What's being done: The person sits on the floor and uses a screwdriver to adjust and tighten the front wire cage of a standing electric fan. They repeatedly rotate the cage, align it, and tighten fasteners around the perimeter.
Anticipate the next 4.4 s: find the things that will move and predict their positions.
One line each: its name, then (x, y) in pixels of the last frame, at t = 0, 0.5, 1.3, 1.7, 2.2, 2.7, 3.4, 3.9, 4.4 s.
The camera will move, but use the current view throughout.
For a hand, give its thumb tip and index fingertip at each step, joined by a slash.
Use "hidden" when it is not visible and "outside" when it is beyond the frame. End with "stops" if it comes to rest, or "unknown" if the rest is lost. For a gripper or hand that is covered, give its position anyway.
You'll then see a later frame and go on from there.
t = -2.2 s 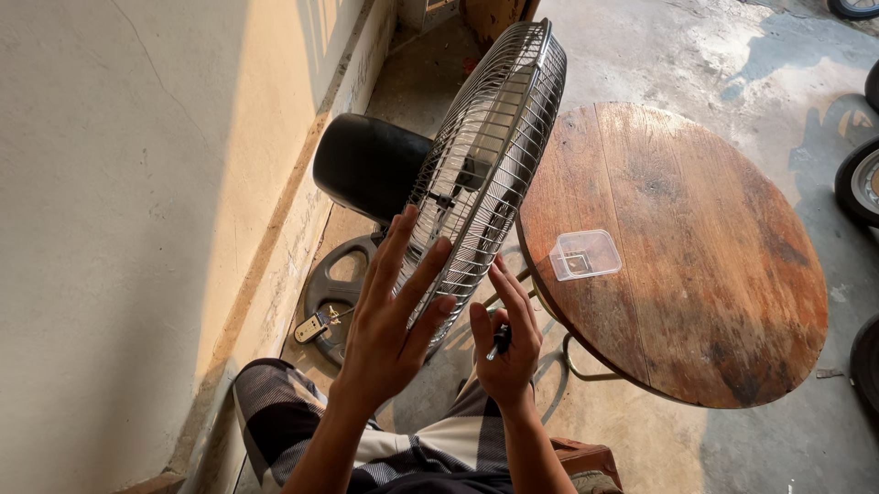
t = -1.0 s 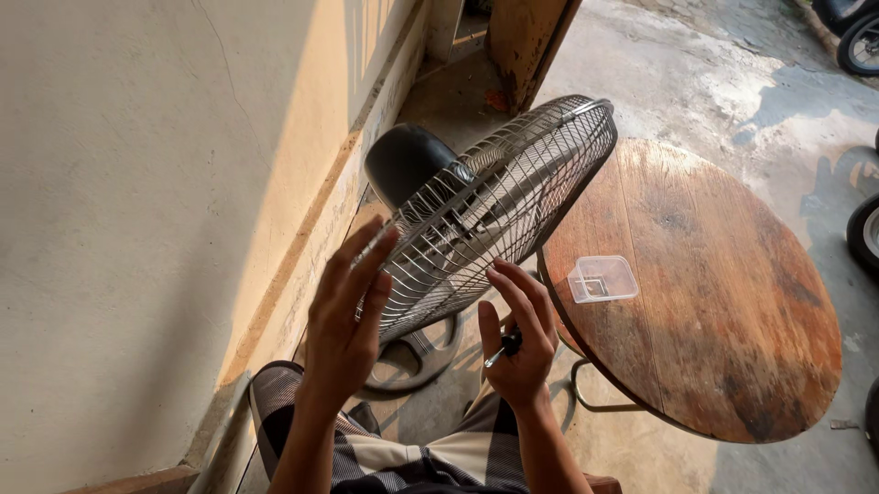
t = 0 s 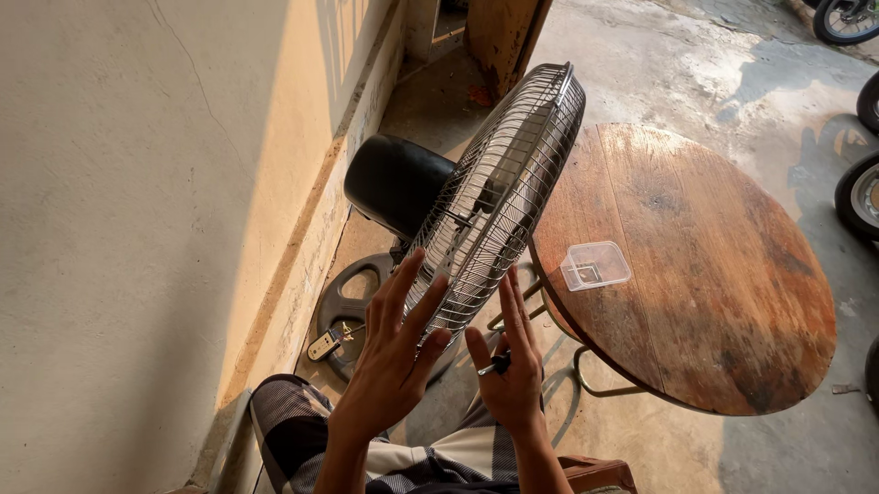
standing electric fan with wire cage: (478, 211) (482, 211) (483, 193) stops
small black-handled screwdriver: (496, 365) (477, 395) (487, 383) (493, 375) (492, 375) (488, 373) (490, 378) stops
left hand: (445, 333)/(442, 278) (443, 368)/(441, 307) (470, 344)/(468, 301) (474, 343)/(468, 297) (477, 341)/(451, 288) (467, 332)/(449, 287) (463, 333)/(450, 299) (456, 340)/(449, 303) (439, 361)/(423, 321)
right hand: (469, 331)/(506, 282) (452, 360)/(490, 311) (450, 366)/(503, 308) (453, 359)/(503, 302) (452, 356)/(500, 300) (449, 357)/(496, 301) (456, 350)/(495, 303) (462, 349)/(499, 304) (462, 354)/(493, 311)

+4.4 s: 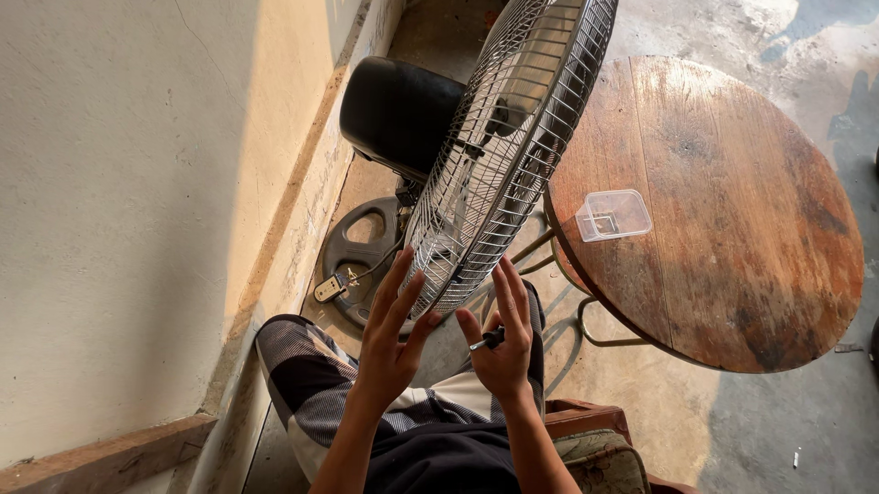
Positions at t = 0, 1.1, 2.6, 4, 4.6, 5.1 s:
standing electric fan with wire cage: (494, 140) (454, 153) (437, 157) (398, 154) (379, 139) (380, 136)
small black-handled screwdriver: (489, 339) (486, 314) (547, 271) (593, 281) (562, 305) (551, 307)
left hand: (438, 316)/(422, 274) (359, 307)/(331, 283) (473, 246)/(447, 199) (478, 264)/(453, 209) (516, 253)/(532, 217) (506, 246)/(525, 223)
right hand: (462, 310)/(498, 267) (457, 283)/(473, 245) (525, 236)/(542, 207) (565, 251)/(594, 223) (530, 275)/(547, 258) (527, 270)/(539, 257)

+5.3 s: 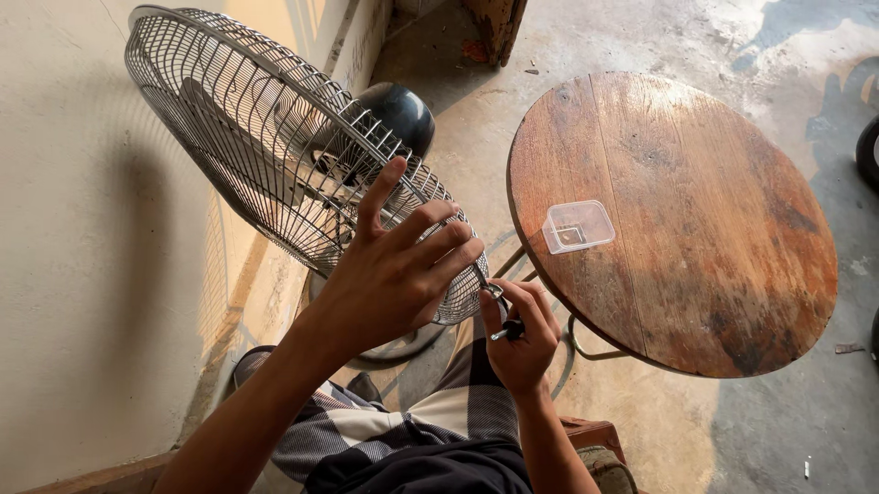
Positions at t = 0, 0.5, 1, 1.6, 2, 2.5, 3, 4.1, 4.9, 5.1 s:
standing electric fan with wire cage: (321, 173) (322, 171) (319, 167) (315, 161) (318, 163) (315, 164) (317, 163) (323, 168) (326, 160) (328, 155)
small black-handled screwdriver: (510, 329) (519, 320) (521, 315) (520, 311) (522, 311) (521, 318) (523, 307) (523, 334) stops
left hand: (456, 270)/(472, 248) (447, 268)/(469, 247) (456, 266)/(473, 245) (452, 268)/(473, 249) (451, 272)/(472, 253) (449, 273)/(473, 251) (455, 263)/(473, 253) (452, 242)/(450, 193) (448, 217)/(436, 176) (457, 216)/(439, 179)
right hand: (482, 292)/(493, 280) (485, 295)/(491, 281) (487, 289)/(490, 278) (487, 287)/(495, 278) (487, 290)/(495, 281) (492, 294)/(493, 279) (488, 284)/(497, 284) (497, 295)/(507, 284) (499, 287)/(504, 265) (496, 286)/(504, 263)

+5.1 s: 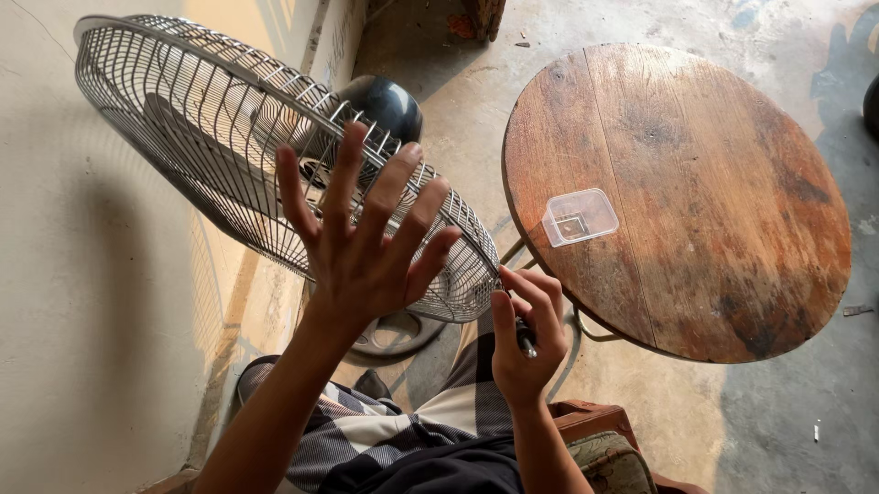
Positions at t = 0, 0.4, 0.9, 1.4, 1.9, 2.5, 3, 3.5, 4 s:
standing electric fan with wire cage: (308, 167) (313, 179) (310, 170) (307, 169) (304, 174) (297, 174) (300, 173) (304, 179) (305, 188)
small black-handled screwdriver: (526, 339) (524, 337) (523, 337) (519, 343) (539, 327) (527, 339) (527, 341) (514, 350) (488, 366)
left hand: (451, 228)/(430, 188) (462, 256)/(463, 202) (458, 283)/(449, 252) (440, 299)/(414, 272) (454, 303)/(407, 280) (437, 307)/(393, 280) (433, 314)/(383, 288) (424, 320)/(364, 301) (420, 331)/(412, 316)
right hand: (497, 295)/(504, 271) (502, 294)/(517, 266) (503, 298)/(528, 268) (503, 303)/(518, 276) (513, 293)/(517, 272) (498, 306)/(498, 287) (495, 308)/(496, 294) (480, 318)/(481, 305) (454, 339)/(454, 327)

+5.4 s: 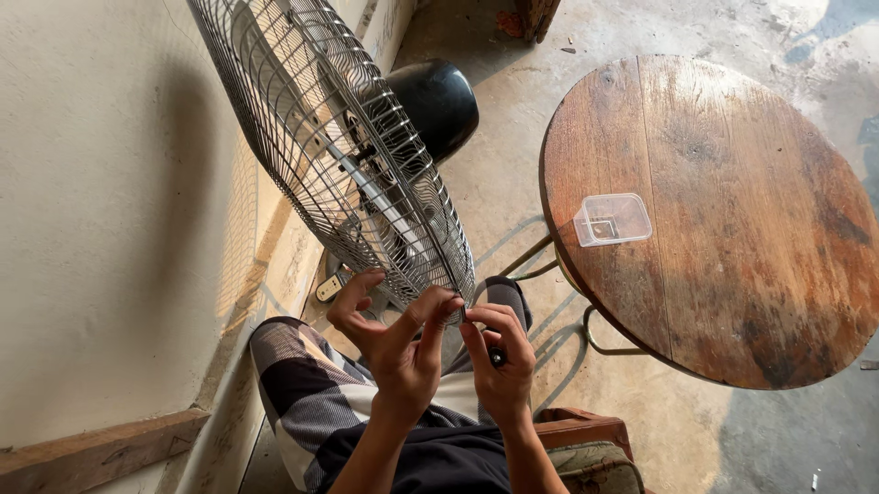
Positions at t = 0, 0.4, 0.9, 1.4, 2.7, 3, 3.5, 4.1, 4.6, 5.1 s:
small black-handled screwdriver: (496, 355) (496, 357) (494, 360) (499, 357) (504, 355) (506, 351) (504, 351) (533, 306) (483, 190) (470, 202)
left hand: (453, 309)/(446, 299) (458, 311)/(437, 301) (457, 304)/(420, 292) (442, 311)/(432, 297) (451, 310)/(444, 290) (440, 314)/(426, 297) (419, 327)/(379, 295) (374, 304)/(333, 264) (387, 186)/(330, 103) (400, 189)/(341, 112)
right hand: (467, 327)/(467, 313) (466, 326)/(467, 312) (463, 328)/(466, 315) (468, 326)/(468, 312) (471, 322)/(468, 308) (468, 323)/(467, 311) (469, 329)/(465, 314) (500, 277)/(494, 266) (445, 147)/(427, 111) (438, 158)/(421, 121)

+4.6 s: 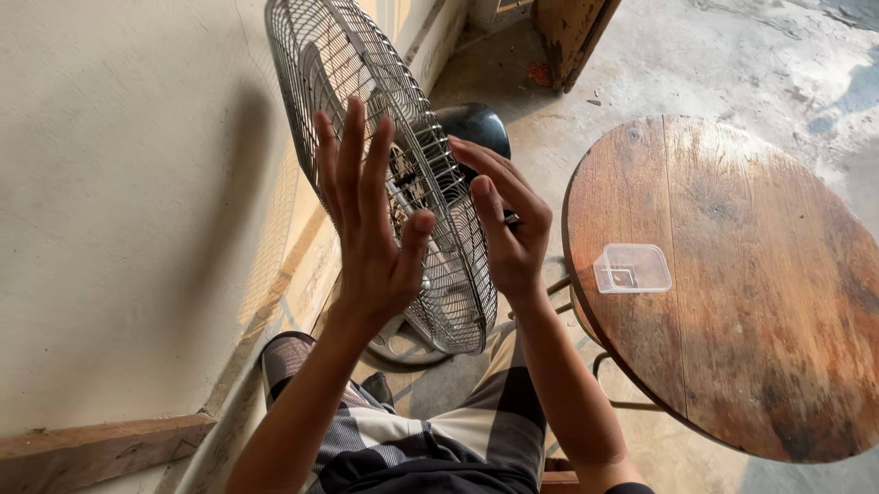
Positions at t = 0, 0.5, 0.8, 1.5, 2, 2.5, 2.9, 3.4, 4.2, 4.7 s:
small black-handled screwdriver: (511, 220) (498, 230) (500, 246) (501, 304) (504, 330) hidden hidden hidden hidden hidden
left hand: (424, 211)/(378, 134) (435, 215)/(388, 143) (433, 230)/(391, 157) (401, 247)/(365, 183) (389, 287)/(361, 228) (400, 325)/(370, 277) (415, 351)/(383, 310) (428, 351)/(395, 312) (428, 333)/(397, 304) (429, 320)/(425, 315)
right hand: (478, 178)/(463, 144) (471, 188)/(457, 153) (473, 201)/(461, 165) (490, 259)/(482, 231) (501, 289)/(494, 261) (495, 326)/(488, 297) (483, 338)/(479, 308) (484, 340)/(481, 309) (474, 318)/(472, 291) (468, 332)/(466, 292)

